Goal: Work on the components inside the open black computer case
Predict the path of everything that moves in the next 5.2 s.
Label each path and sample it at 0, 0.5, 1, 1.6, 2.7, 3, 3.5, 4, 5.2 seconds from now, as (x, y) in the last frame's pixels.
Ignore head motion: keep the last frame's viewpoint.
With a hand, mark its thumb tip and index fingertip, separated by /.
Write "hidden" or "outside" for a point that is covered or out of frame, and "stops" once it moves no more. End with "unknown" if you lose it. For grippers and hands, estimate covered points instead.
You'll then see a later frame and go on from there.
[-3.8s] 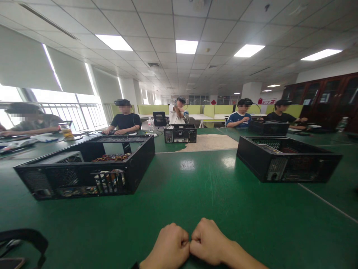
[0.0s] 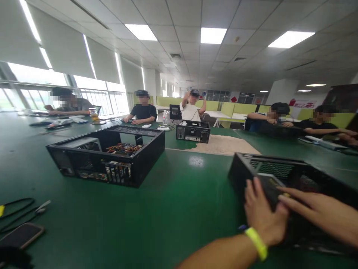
open black computer case with perforated panel: (299, 200) (332, 191) stops
right hand: (288, 200)/(279, 193) (250, 196)/(248, 201) (206, 228)/(206, 218) (202, 227)/(205, 219) (202, 229)/(205, 219) unknown

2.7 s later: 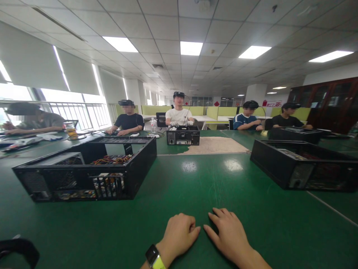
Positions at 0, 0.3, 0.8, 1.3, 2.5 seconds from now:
left hand: (198, 228)/(191, 235) (198, 228)/(191, 235) (198, 229)/(191, 235) (198, 228)/(191, 235) (149, 159)/(143, 157)

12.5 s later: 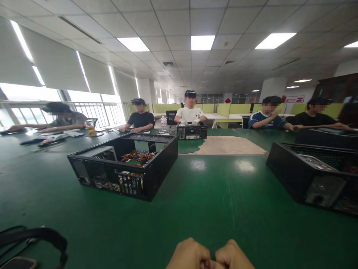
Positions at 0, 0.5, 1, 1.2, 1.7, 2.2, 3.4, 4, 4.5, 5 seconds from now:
left hand: outside outside outside outside outside outside outside outside outside (158, 164)/(152, 161)
right hand: (207, 268)/outside outside outside outside outside outside outside outside outside outside

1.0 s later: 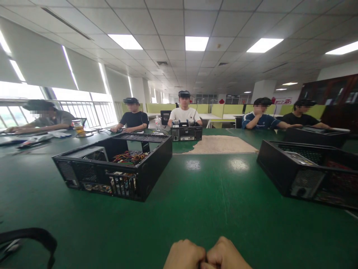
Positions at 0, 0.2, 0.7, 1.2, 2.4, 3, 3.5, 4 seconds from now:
left hand: (201, 267)/outside outside outside outside outside outside outside (151, 164)/(145, 161)

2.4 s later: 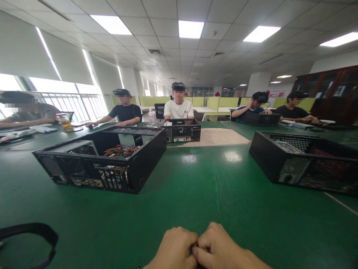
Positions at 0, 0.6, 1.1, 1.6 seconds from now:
left hand: (192, 256)/(190, 258) (193, 256)/(191, 258) (193, 255)/(192, 258) (142, 156)/(136, 154)
right hand: (199, 253)/(211, 259) (199, 253)/(211, 258) (199, 253)/(211, 259) (192, 259)/(211, 261)

